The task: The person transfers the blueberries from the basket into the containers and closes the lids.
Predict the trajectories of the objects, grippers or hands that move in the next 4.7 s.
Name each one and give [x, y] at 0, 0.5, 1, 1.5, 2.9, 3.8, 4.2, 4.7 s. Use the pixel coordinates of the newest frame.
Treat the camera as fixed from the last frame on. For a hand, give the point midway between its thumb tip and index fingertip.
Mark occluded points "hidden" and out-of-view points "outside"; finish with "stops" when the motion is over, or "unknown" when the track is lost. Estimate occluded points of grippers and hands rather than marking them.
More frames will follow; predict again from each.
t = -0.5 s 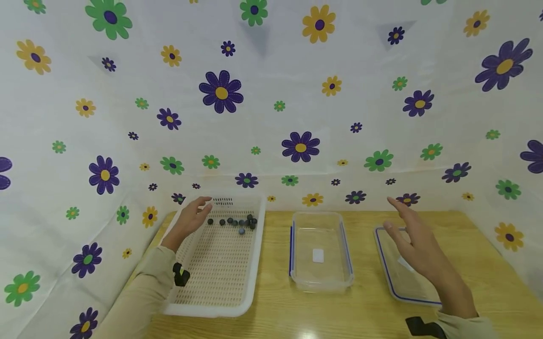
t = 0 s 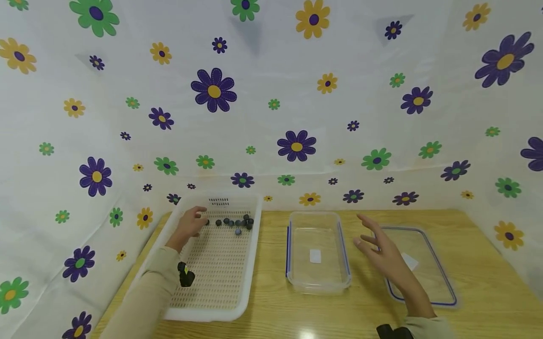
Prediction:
dark blueberry: [207, 222] [207, 222] [209, 222] [209, 223] [280, 216] [309, 242] [312, 243] [319, 244]
left hand: [211, 213] [212, 220] [214, 222] [213, 221] [281, 215] [310, 240] [313, 242] [317, 244]
right hand: [356, 225] [344, 233] [340, 237] stops

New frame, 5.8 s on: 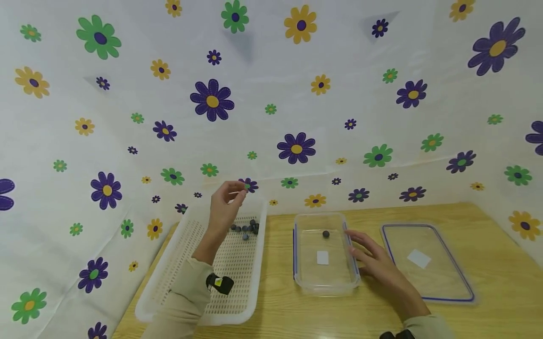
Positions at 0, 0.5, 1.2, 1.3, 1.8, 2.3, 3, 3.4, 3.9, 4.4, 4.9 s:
dark blueberry: [224, 228] [224, 228] [226, 228] [226, 227] [227, 220] [240, 199] [295, 223] [309, 232] [315, 239] [335, 258] [335, 258]
left hand: [247, 188] [228, 206] [229, 227] [229, 227] [231, 219] [244, 199] [295, 221] [311, 230] [317, 238] stops

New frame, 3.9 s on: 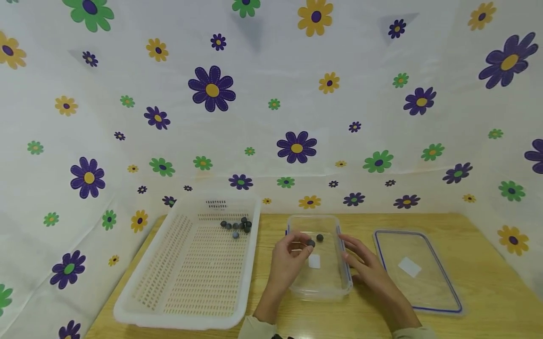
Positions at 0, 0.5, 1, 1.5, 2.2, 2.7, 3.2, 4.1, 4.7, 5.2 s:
dark blueberry: [311, 243] [330, 263] stops
dark blueberry: [223, 224] [223, 224] [223, 224] [223, 224] [223, 224] [223, 224] [223, 224] [227, 213] [254, 202] [285, 217]
left hand: [312, 241] [311, 241] [315, 244] [264, 212] [227, 198] [227, 211] [229, 222] [232, 213] [256, 202] [287, 217]

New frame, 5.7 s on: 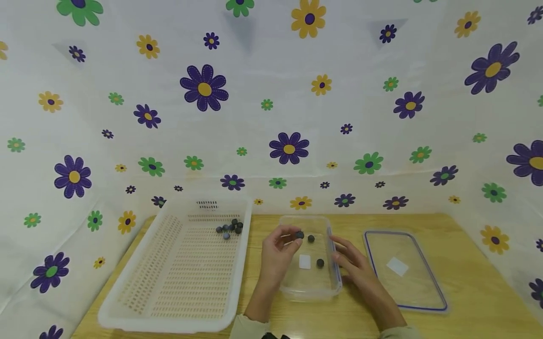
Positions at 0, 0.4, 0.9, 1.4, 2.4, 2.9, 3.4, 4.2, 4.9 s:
dark blueberry: [300, 234] [303, 242] [302, 250] stops
dusty blue blueberry: [219, 230] [219, 230] [219, 230] [219, 230] [219, 230] [219, 230] [222, 229] [219, 213] [241, 191]
left hand: [301, 234] [306, 241] [305, 241] [313, 246] [238, 202] [224, 214] [223, 228] [222, 211] [242, 192]

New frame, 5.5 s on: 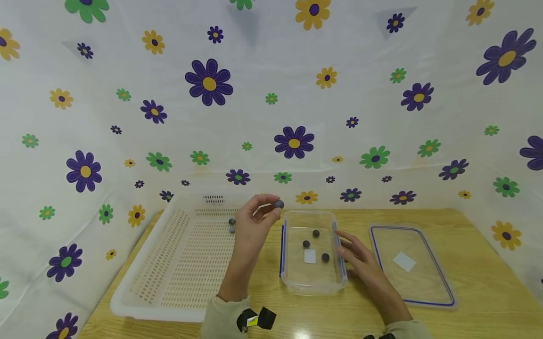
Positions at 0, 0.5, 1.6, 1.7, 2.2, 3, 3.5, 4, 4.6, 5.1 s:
dusty blue blueberry: [280, 204] [300, 217] [311, 236] [329, 265] stops
left hand: [281, 204] [301, 217] [310, 233] [309, 233] [315, 236] [281, 222] [245, 198] [236, 216] [237, 229] [234, 226]

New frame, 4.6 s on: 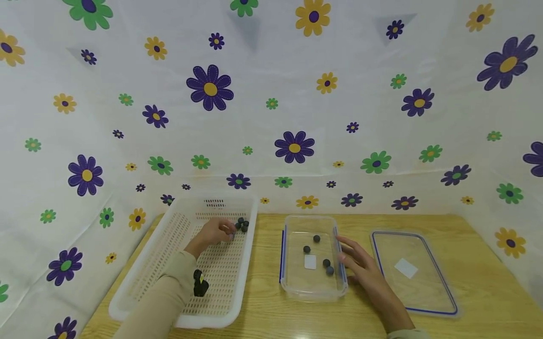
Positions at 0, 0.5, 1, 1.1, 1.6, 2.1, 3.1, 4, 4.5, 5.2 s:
pale blue blueberry: [231, 236] [230, 233] [239, 217] [244, 213] [270, 216] [291, 225] [306, 244] [321, 277] stops
left hand: [237, 233] [235, 230] [243, 215] [248, 212] [272, 215] [294, 223] [308, 241] [311, 245] [287, 233] [243, 205]

